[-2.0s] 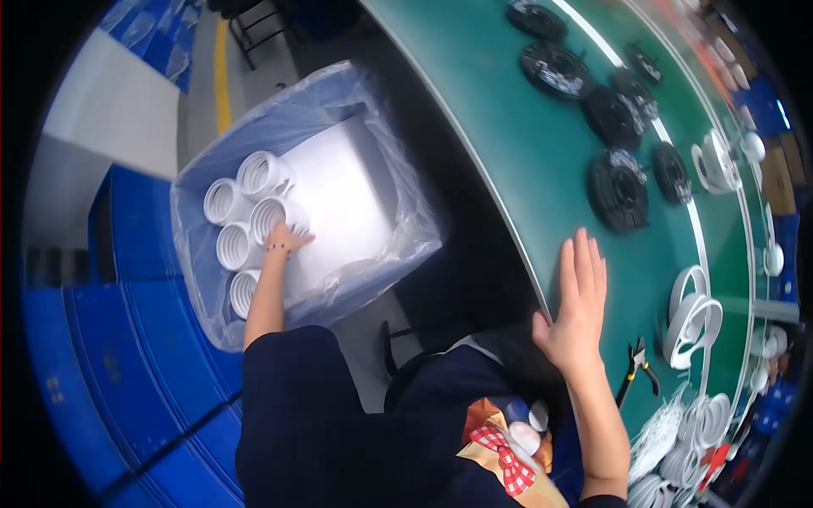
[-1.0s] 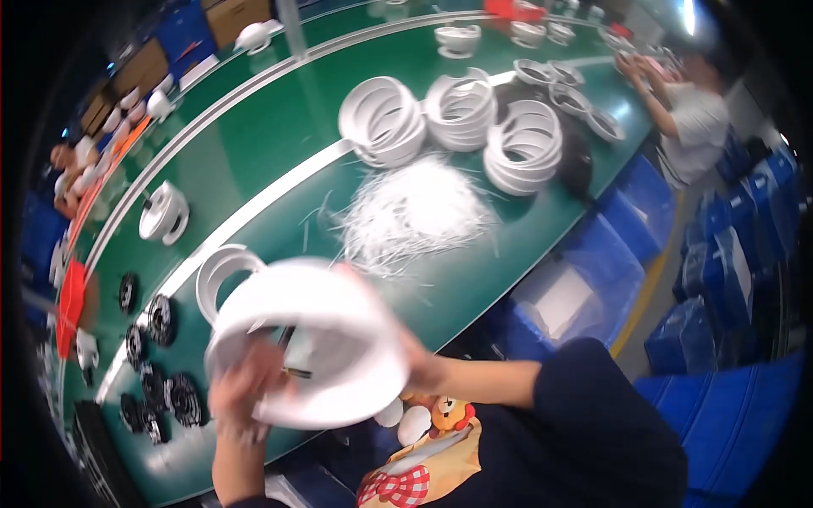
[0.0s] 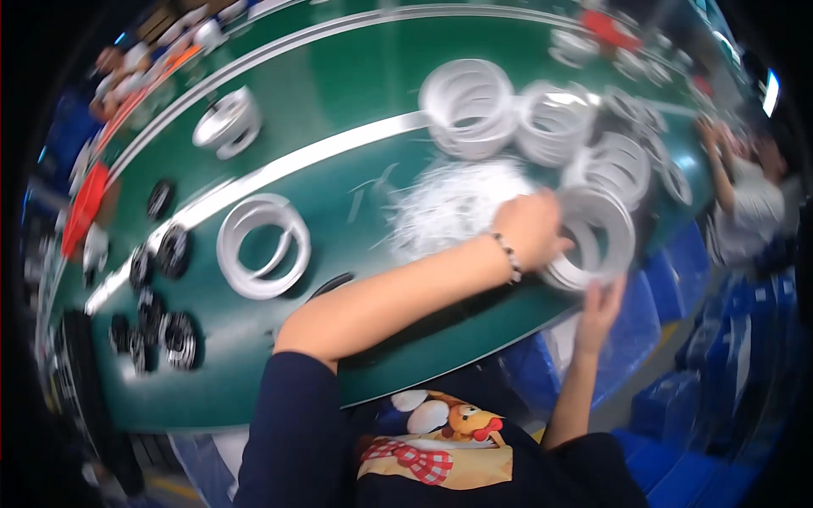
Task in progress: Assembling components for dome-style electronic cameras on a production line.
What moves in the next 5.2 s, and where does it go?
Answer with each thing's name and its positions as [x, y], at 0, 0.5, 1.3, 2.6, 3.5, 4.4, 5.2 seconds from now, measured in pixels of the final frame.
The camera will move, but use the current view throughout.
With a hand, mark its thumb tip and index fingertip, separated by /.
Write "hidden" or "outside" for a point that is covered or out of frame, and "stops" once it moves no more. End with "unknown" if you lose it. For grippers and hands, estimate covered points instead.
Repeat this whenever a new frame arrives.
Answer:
stack of white plastic rings: [586, 239] [567, 245] stops
black and yellow cutting pliers: [318, 292] [318, 292] [310, 325] outside [351, 48] [300, 80] [246, 132]
black disc with circuit board: [160, 198] [160, 198] [160, 198] [160, 198] [160, 198] [201, 183] [151, 382]
left hand: [564, 244]/[537, 207] [186, 258]/[175, 237] [188, 215]/[184, 201] [290, 79]/[290, 60] [317, 51]/[310, 56] [174, 189]/[157, 170] [152, 385]/[143, 398]
right hand: [587, 282]/[620, 259] [353, 375]/[326, 311] [350, 341]/[326, 321] outside [376, 39]/[365, 35] [318, 62]/[275, 55] [250, 114]/[208, 120]

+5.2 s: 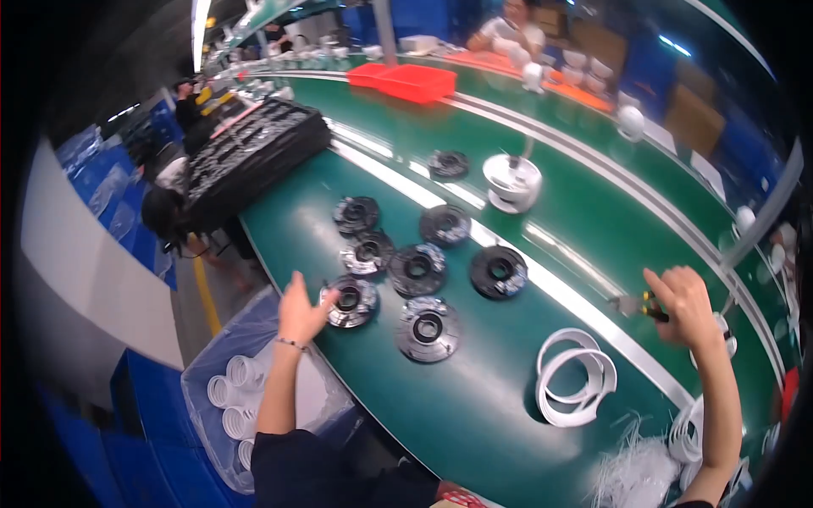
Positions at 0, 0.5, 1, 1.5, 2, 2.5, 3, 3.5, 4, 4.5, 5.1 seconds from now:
black and yellow cutting pliers: [645, 305] [666, 296] [584, 167] [576, 181] [598, 188] [736, 127] [590, 446] [539, 455] [579, 458] [590, 455] [590, 455]
black disc with circuit board: [447, 164] [447, 164] [447, 164] [447, 164] [447, 164] [447, 164] [509, 200] [546, 206] [510, 398] [553, 298] [569, 272]
white plastic ring: [575, 386] [575, 386] [575, 386] [575, 386] [575, 386] [575, 386] [575, 386] [575, 386] [575, 386] [572, 377] [637, 361]
left hand: [334, 290]/[303, 274] [485, 160]/[471, 150] [520, 163]/[519, 162] [543, 167]/[541, 167] [564, 166]/[560, 168] [635, 259]/[658, 239] [494, 188]/[487, 169] [517, 191]/[532, 167] [517, 386]/[527, 361] [519, 303]/[525, 275] [539, 275]/[541, 246]
right hand: [663, 306]/[650, 274] [684, 302]/[676, 268] [603, 184]/[595, 166] [590, 194]/[586, 179] [612, 197]/[609, 184] [723, 150]/[724, 118] [579, 459]/[613, 432] [529, 478]/[556, 454] [569, 471]/[603, 447] [593, 374]/[606, 360] [636, 342]/[633, 333]

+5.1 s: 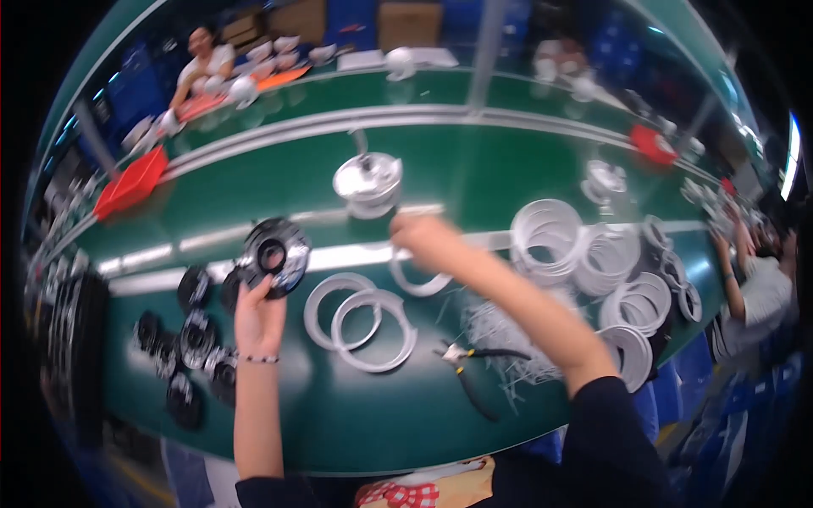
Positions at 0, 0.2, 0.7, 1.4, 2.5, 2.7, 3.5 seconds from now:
black disc with circuit board: [274, 257] [285, 224] [313, 189] [307, 198] [353, 210] [344, 221] [341, 222]
white plastic ring: [420, 264] [426, 276] [424, 271] [424, 271] [367, 216] [351, 228] [347, 229]
left hand: [268, 275]/[260, 250] [273, 250]/[266, 224] [299, 214]/[296, 192] [308, 221]/[300, 196] [313, 240]/[348, 215] [298, 219]/[345, 214] [297, 228]/[353, 216]
right hand: [410, 249]/[400, 246] [397, 273]/[387, 269] [390, 310]/[398, 255] [384, 303]/[392, 295] [347, 246]/[391, 188] [333, 275]/[385, 190] [328, 277]/[385, 188]

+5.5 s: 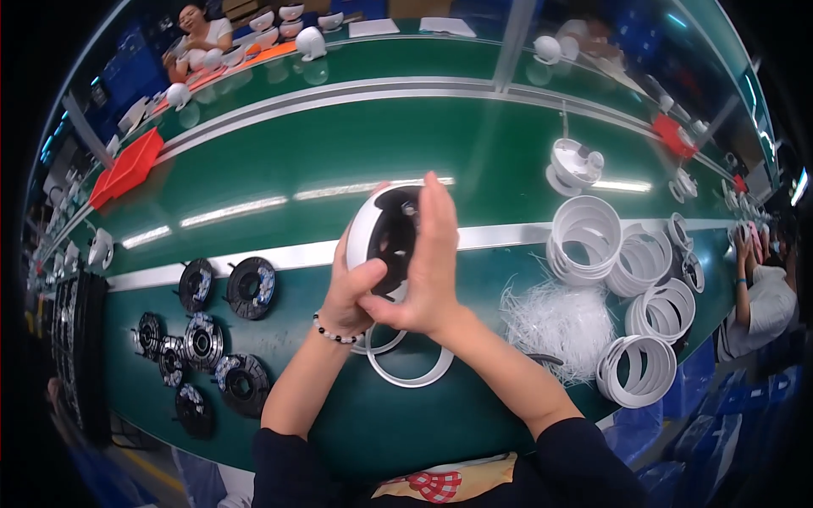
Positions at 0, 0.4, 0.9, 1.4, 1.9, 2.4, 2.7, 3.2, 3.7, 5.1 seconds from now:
black disc with circuit board: [395, 244] [485, 256] [511, 282] [536, 270] [415, 179] [412, 196] stops
black disc with circuit board: [252, 287] [252, 287] [252, 287] [252, 287] [252, 287] [252, 287] [252, 287] [290, 223] [307, 205] [319, 247]
white plastic ring: [390, 244] [488, 260] [514, 289] [542, 281] [417, 177] [412, 194] stops
white plastic ring: [409, 348] [409, 348] [409, 348] [409, 348] [409, 348] [402, 340] [410, 343] [447, 282] [438, 295] [366, 230]
left hand: [370, 251]/[387, 200] [406, 272]/[399, 226] [419, 301]/[405, 288] [418, 274]/[404, 253] [373, 163]/[381, 191] [317, 204]/[301, 206] [252, 291]/[248, 253] [283, 209]/[277, 200] [311, 195]/[311, 186] [286, 208]/[357, 191]
right hand: [355, 290]/[426, 188] [473, 192]/[430, 220] [462, 191]/[452, 214] [447, 205]/[444, 231] [394, 371]/[395, 280] [411, 387]/[400, 296] [425, 386]/[404, 292] [470, 318]/[423, 248] [428, 331]/[429, 311] [343, 287]/[417, 171]

